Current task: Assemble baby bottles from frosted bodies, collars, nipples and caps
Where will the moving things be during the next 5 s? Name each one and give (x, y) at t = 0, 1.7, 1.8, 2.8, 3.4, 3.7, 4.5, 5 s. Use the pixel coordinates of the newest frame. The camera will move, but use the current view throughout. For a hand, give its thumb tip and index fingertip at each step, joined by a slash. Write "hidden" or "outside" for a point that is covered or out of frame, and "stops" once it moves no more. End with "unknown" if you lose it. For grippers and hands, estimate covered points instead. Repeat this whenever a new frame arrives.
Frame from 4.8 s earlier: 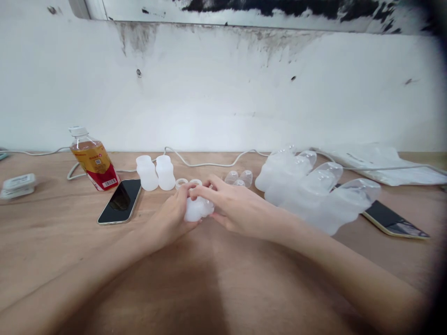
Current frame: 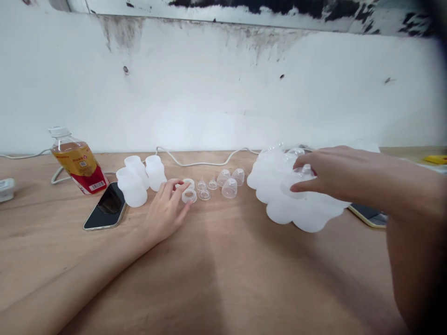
frosted bottle body: (286, 203) (174, 227) (174, 228) (187, 226) (196, 231) (191, 226) (176, 241) (157, 189)
translucent collar ring: (300, 183) (189, 207) (189, 207) (199, 215) (203, 223) (200, 219) (215, 181) (212, 216)
clear silicone nipple: hidden (198, 199) (199, 200) (211, 206) (211, 218) (207, 214) (218, 179) (212, 213)
clear dome cap: (307, 172) (244, 171) (247, 177) hidden (240, 188) stops
left hand: (189, 201)/(190, 184) (207, 217)/(202, 191) (208, 218)/(202, 192) (203, 233)/(204, 196) (205, 241)/(208, 200) (206, 237)/(207, 199) (196, 236)/(201, 202) (166, 187)/(164, 169)
right hand: (289, 186)/(296, 173) (248, 179)/(246, 166) (251, 181)/(247, 170) (219, 181)/(219, 187) (201, 229)/(215, 235) (203, 231)/(196, 215) (223, 189)/(210, 181) (213, 223)/(209, 212)

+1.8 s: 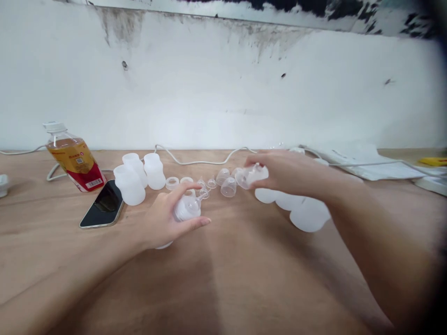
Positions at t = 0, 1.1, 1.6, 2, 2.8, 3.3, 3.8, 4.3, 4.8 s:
frosted bottle body: (173, 226) (186, 224) (194, 230) (189, 224) (174, 240) (155, 186) (152, 184) stops
translucent collar ring: (189, 206) (198, 213) (203, 221) (199, 217) (215, 179) (211, 215) (211, 214) (202, 218) (187, 216)
clear silicone nipple: (199, 198) (210, 204) (211, 217) (207, 212) (219, 176) (212, 212) (212, 209) (206, 214) (211, 199)
clear dome cap: (247, 176) hidden (240, 187) stops
left hand: (207, 216)/(202, 190) (202, 231)/(204, 195) (204, 239)/(207, 198) (205, 236)/(206, 198) (195, 234)/(201, 200) (165, 185)/(163, 167) (158, 180)/(156, 160) (189, 207)/(192, 189) (187, 222)/(185, 215)
right hand: (251, 180)/(247, 168) (218, 180)/(218, 185) (201, 228)/(214, 234) (202, 229)/(195, 214) (223, 187)/(210, 179) (212, 221)/(208, 211) (213, 212)/(210, 211) (204, 216)/(201, 214) (210, 205)/(207, 202)

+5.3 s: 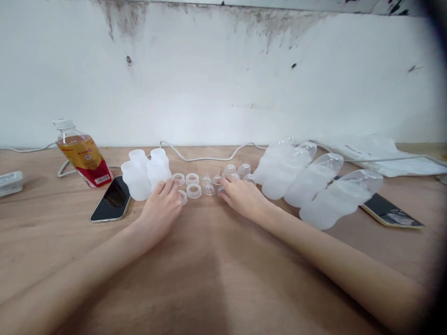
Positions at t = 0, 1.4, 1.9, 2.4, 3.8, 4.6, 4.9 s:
frosted bottle body: (278, 181) hidden (182, 217) (180, 214) (168, 219) (185, 227) (189, 234)
translucent collar ring: hidden hidden (198, 206) (196, 204) (195, 202) (203, 221) (204, 228)
clear silicone nipple: hidden hidden (211, 200) (209, 198) (209, 196) (216, 221) (217, 229)
clear dome cap: (300, 156) hidden (213, 199) (209, 198) (233, 182) (241, 197) (241, 197)
left hand: (175, 201)/(179, 198) (210, 214)/(212, 188) (201, 217)/(201, 200) (201, 211)/(197, 195) (206, 217)/(201, 199) (194, 226)/(200, 202) (191, 231)/(202, 208)

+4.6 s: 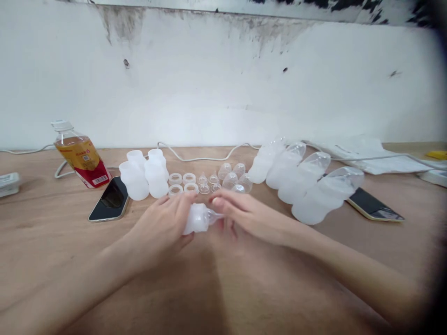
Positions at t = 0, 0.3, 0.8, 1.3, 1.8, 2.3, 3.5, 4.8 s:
frosted bottle body: (183, 223) (187, 231) (184, 223) (167, 227) (126, 200) (128, 197) stops
translucent collar ring: (200, 218) (201, 225) (199, 217) (206, 202) (205, 229) (204, 229) (195, 203) (197, 201)
clear silicone nipple: (212, 217) (213, 225) (210, 214) (217, 202) (206, 226) (207, 226) (211, 200) (209, 198)
frosted bottle body: (261, 167) (261, 167) (261, 167) (261, 167) (261, 167) (261, 167) (261, 167) (230, 152)
left hand: (191, 223)/(197, 200) (189, 227)/(199, 206) (187, 223)/(196, 198) (190, 224)/(187, 201) (139, 200)/(120, 177) (141, 196)/(123, 173) (195, 208)/(198, 200) (208, 208)/(206, 173)
right hand: (215, 201)/(210, 207) (200, 235)/(191, 223) (207, 228)/(198, 209) (212, 216)/(203, 195) (204, 224)/(201, 217) (205, 230)/(206, 225) (210, 202)/(215, 201) (248, 156)/(254, 138)

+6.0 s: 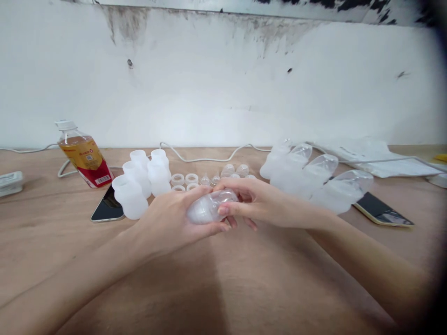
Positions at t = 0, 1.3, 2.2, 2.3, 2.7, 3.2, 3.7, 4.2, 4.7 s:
frosted bottle body: (183, 217) (195, 226) (193, 224) (193, 225) (187, 212) (159, 196) (157, 195) stops
translucent collar ring: (203, 208) (207, 219) (206, 216) (207, 216) (222, 191) (222, 221) (216, 227) (203, 228) (188, 215)
clear silicone nipple: (219, 201) (221, 217) (218, 211) (218, 212) (237, 191) (227, 220) (218, 223) (211, 226) (223, 196)
clear dome cap: (223, 201) (258, 195) stops
left hand: (227, 227)/(217, 193) (204, 225)/(212, 192) (206, 233)/(206, 195) (202, 232)/(206, 192) (202, 223)/(199, 199) (171, 196)/(164, 177) (161, 195)/(160, 173) (211, 238)/(211, 216) (185, 218)/(186, 212)
right hand: (216, 212)/(211, 208) (206, 230)/(217, 230) (211, 236)/(200, 199) (211, 224)/(201, 207) (229, 201)/(216, 185) (227, 229)/(213, 214) (215, 230)/(213, 221) (209, 225)/(209, 227) (228, 195)/(226, 191)

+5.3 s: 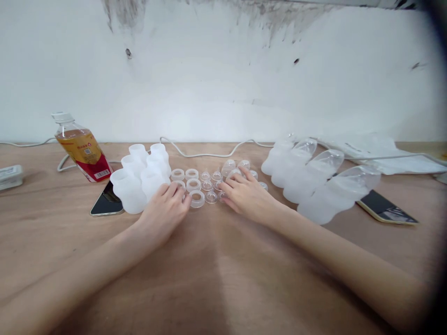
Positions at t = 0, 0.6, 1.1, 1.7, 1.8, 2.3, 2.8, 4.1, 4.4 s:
frosted bottle with collar and nipple: (331, 197) (331, 197) (316, 210) (189, 219) (191, 219) (194, 220) (193, 213) (200, 220) (204, 222)
clear dome cap: (364, 177) (361, 182) (359, 186) (218, 208) (218, 208) (222, 210) (255, 204) hidden hidden
left hand: (177, 203)/(184, 201) (186, 202)/(192, 201) (210, 216)/(213, 198) (209, 223)/(207, 208) (210, 224)/(208, 208) (222, 230)/(211, 208) (216, 220)/(206, 195) (217, 238)/(212, 180) (221, 242)/(213, 179)
right hand: (225, 196)/(225, 192) (276, 160)/(289, 145) (317, 186)/(341, 183) (206, 210)/(203, 203) (205, 212)/(202, 205) (211, 213)/(211, 206) (250, 207)/(251, 195) (220, 227)/(204, 221) (218, 217)/(214, 213)

